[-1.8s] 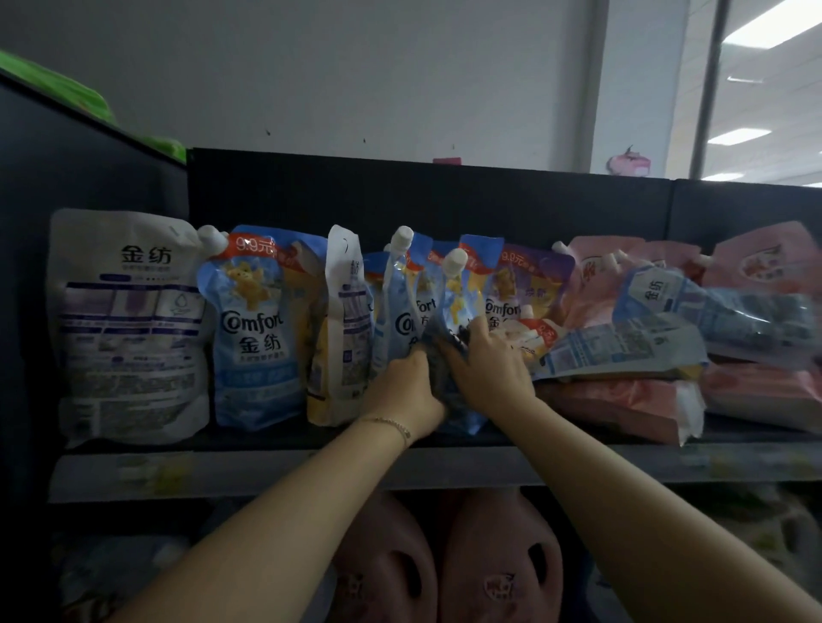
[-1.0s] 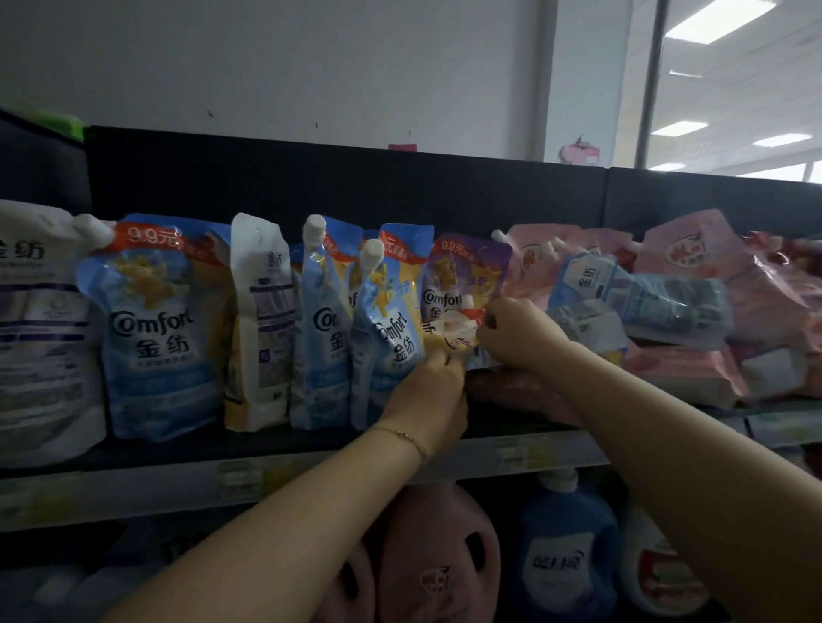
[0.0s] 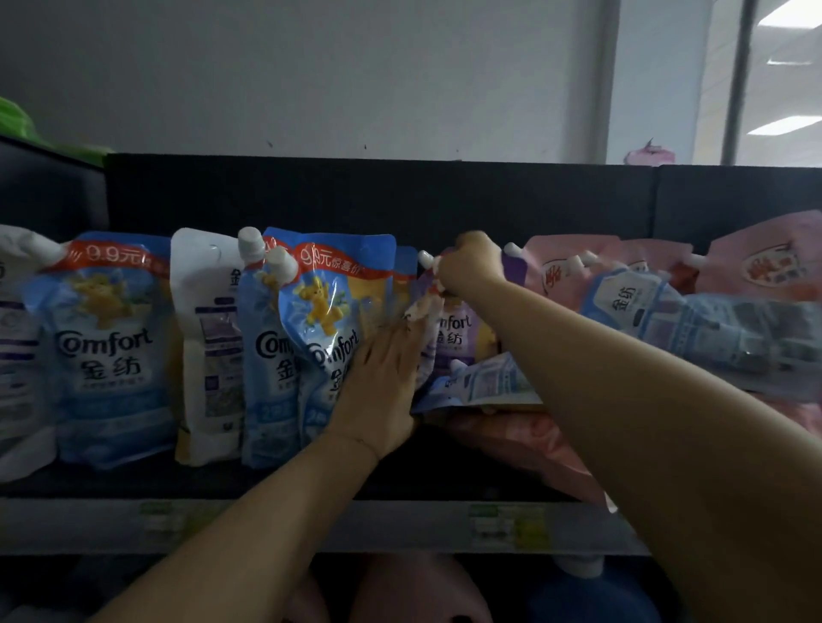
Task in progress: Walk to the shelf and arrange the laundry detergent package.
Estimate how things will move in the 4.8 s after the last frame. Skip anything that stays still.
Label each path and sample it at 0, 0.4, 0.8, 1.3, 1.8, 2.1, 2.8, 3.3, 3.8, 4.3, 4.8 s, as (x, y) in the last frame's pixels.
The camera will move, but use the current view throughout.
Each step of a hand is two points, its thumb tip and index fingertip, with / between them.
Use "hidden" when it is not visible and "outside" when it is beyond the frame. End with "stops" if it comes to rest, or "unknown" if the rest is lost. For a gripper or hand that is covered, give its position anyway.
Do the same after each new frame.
blue Comfort softener pouch: (337, 334) (330, 336) (327, 334) (297, 320) (366, 332) (323, 332) (336, 354) stops
white-backed Comfort softener pouch: (425, 328) (412, 323) (407, 305) (390, 321) (408, 312) (408, 312) (408, 312) (408, 312) (408, 312) hidden hidden
blue Comfort softener pouch: (495, 383) (495, 383) (495, 383) (608, 372) (552, 286) (552, 270) (412, 334) (399, 363) (418, 363) (413, 333) (408, 325)
pink detergent pouch: (533, 450) (533, 450) (533, 450) (533, 450) (533, 450) (533, 450) (533, 450) (591, 447) (602, 412) (476, 316) (469, 346)
left hand: (422, 415)/(416, 322) (410, 428)/(411, 366) (417, 384)/(419, 326) (398, 382)/(360, 333) (428, 408)/(416, 358) (406, 410)/(389, 335) (468, 419)/(414, 316) (427, 419)/(385, 311) (424, 423)/(389, 316) (457, 397)/(389, 323) (440, 382)/(381, 319)
right hand: (445, 258)/(448, 268) (383, 256)/(391, 264) (424, 324)/(443, 329) (458, 394)/(464, 383) (564, 240)/(548, 255) (603, 195)/(574, 218) (439, 299)/(406, 309) (463, 440)/(456, 404) (488, 367)/(494, 362) (522, 265)/(503, 282) (463, 350)/(486, 326)

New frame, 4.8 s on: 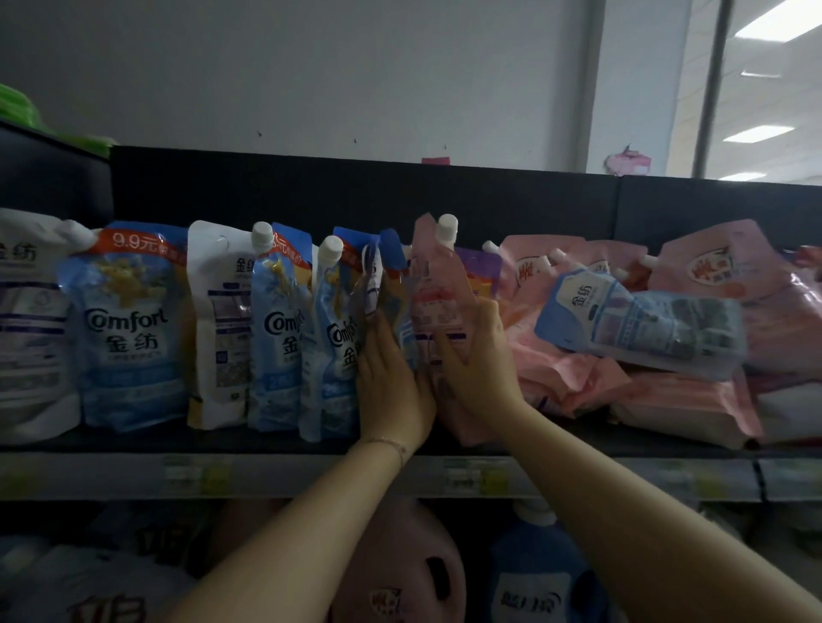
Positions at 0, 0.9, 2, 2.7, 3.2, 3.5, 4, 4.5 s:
blue Comfort softener pouch: (396, 308) (398, 315) (401, 339) stops
pink detergent pouch: (446, 328) (456, 319) (492, 333) stops
pink detergent pouch: (537, 349) (537, 349) (608, 344) (591, 320) (592, 309) (599, 293) (554, 286) (522, 299)
blue Comfort softener pouch: (642, 324) (642, 324) (700, 324) (741, 315) (736, 323) stops
left hand: (421, 359)/(372, 304) (423, 379)/(385, 330) (543, 373)/(529, 370) (566, 345)/(539, 334) (523, 313)/(518, 329) (563, 324)/(546, 315) (528, 333)/(497, 323) (502, 324)/(489, 310)
right hand: (442, 332)/(461, 312) (445, 401)/(479, 367) (567, 356)/(555, 354) (618, 288)/(606, 303) (596, 292)/(602, 338) (582, 288)/(584, 302) (548, 288)/(550, 311) (526, 406)/(529, 372)

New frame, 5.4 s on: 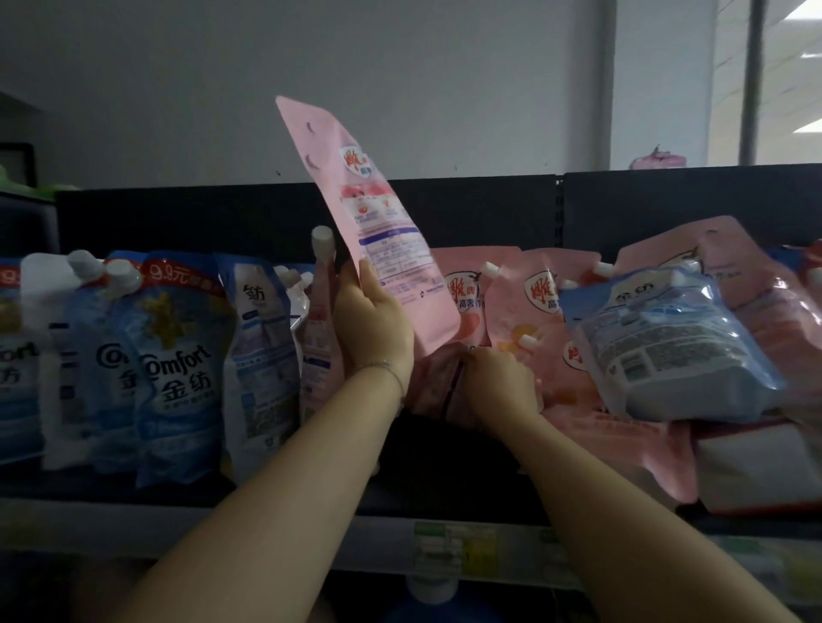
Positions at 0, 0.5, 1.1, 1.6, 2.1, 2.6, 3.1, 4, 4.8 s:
pink detergent pouch: (379, 231) (407, 188) (427, 311) (414, 358) (414, 365) (414, 365) (414, 365) hidden hidden
pink detergent pouch: (452, 383) (476, 362) (469, 337) (480, 348) (472, 352) (472, 352) (472, 352) hidden hidden
blue Comfort softener pouch: (668, 344) (668, 344) (668, 344) (668, 344) (688, 320) (644, 341) (623, 336) (475, 368) (432, 365)
pink detergent pouch: (610, 430) (610, 430) (610, 430) (610, 430) (610, 430) (610, 430) (610, 430) (610, 430) (618, 411)
left hand: (355, 263)/(359, 252) (365, 215)/(385, 217) (420, 352)/(423, 307) (469, 375)/(476, 358) (564, 378)/(574, 404) (598, 333)/(539, 344) (556, 315)/(557, 333) (420, 336)/(409, 338) (506, 402)/(505, 406)
right hand: (480, 366)/(469, 365) (522, 340)/(518, 341) (498, 354)/(490, 344) (494, 372)/(490, 386) (602, 329)/(591, 324) (661, 341)/(686, 316) (641, 349)/(664, 303) (465, 464)/(494, 340) (542, 371)/(549, 353)

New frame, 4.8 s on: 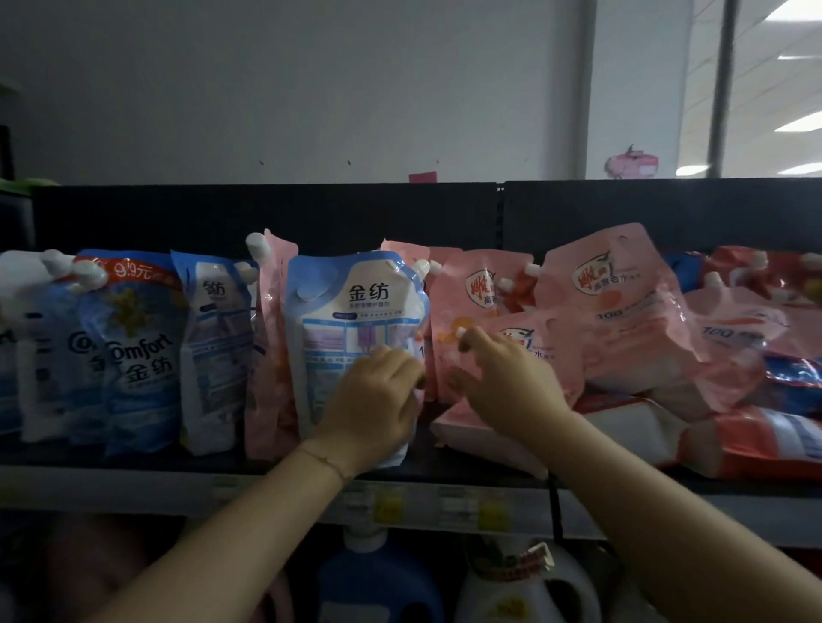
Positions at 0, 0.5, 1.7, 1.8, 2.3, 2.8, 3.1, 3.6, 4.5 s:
pink detergent pouch: (507, 392) (508, 381) (456, 347) (465, 342) (457, 339) (462, 337) (458, 337) (454, 341) (447, 338)
pink detergent pouch: (616, 311) (616, 311) (616, 311) (616, 311) (608, 311) (576, 292) (536, 295) (503, 350) (503, 342)
red OMO detergent pouch: (632, 430) (632, 430) (632, 430) (632, 430) (632, 430) (632, 430) (632, 430) (632, 430) (588, 429)
left hand: (411, 383)/(413, 387) (530, 385)/(497, 384) (478, 401)/(410, 342) (481, 401)/(434, 332) (465, 409)/(474, 379) (476, 399)/(479, 372) (473, 396)/(457, 340) (521, 425)/(478, 348) (505, 440)/(519, 409)
right hand: (448, 359)/(459, 344) (569, 365)/(583, 363) (447, 338)/(457, 363) (477, 346)/(486, 359) (635, 328)/(672, 287) (568, 321)/(606, 325) (537, 326)/(527, 328) (511, 353)/(508, 382) (575, 426)/(587, 403)

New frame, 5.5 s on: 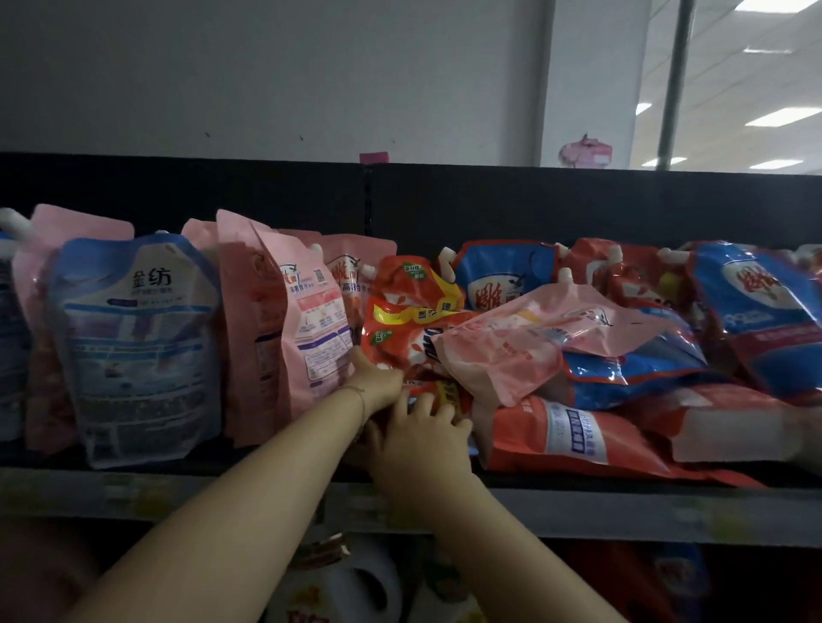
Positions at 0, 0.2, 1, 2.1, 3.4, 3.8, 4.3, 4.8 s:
red OMO detergent pouch: (430, 405) (433, 403) (401, 395) (370, 380) (345, 355) stops
red OMO detergent pouch: (414, 347) (414, 347) (414, 347) hidden (420, 352) (425, 348) (418, 291) (410, 306)
left hand: (403, 371)/(354, 350) (406, 373)/(354, 351) (414, 345)/(388, 350) (394, 306)/(357, 267) (392, 392)/(379, 338) (389, 399)/(377, 344) (390, 398)/(375, 360) (390, 398)/(374, 356)
right hand: (373, 418)/(407, 384) (371, 419)/(404, 380) (390, 408)/(413, 352) (386, 325)/(395, 344) (409, 394)/(410, 372) (409, 386)/(409, 374) (429, 318)/(429, 323) (398, 306)/(391, 315)

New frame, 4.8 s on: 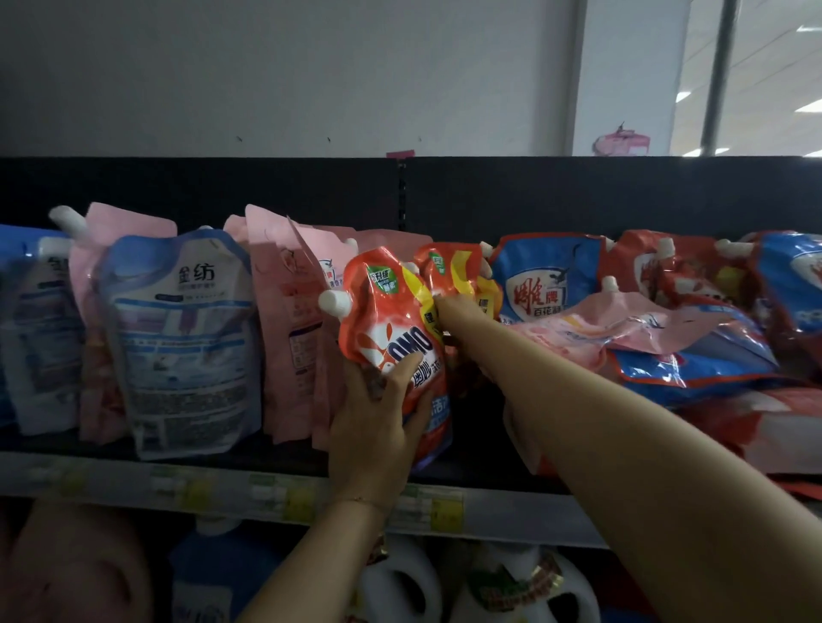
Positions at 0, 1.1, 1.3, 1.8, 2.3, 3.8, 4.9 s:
red OMO detergent pouch: (396, 349) (413, 348) stops
pink detergent pouch: (604, 331) (592, 346) (599, 342) (545, 299) (490, 311) stops
blue and red detergent pouch: (694, 360) (694, 360) (694, 360) (694, 360) (694, 360) (710, 358) (684, 355)
left hand: (434, 397)/(417, 352) (558, 388)/(543, 340) (538, 380)/(530, 335) (480, 399)/(494, 339) (512, 405)/(489, 369) (693, 387)/(678, 363) (662, 325)/(661, 325)
right hand: (437, 302)/(429, 312) (575, 341)/(587, 373) (584, 333)/(584, 364) (538, 291)/(531, 321) (478, 351)/(500, 369) (698, 387)/(708, 378) (679, 300)/(675, 306)

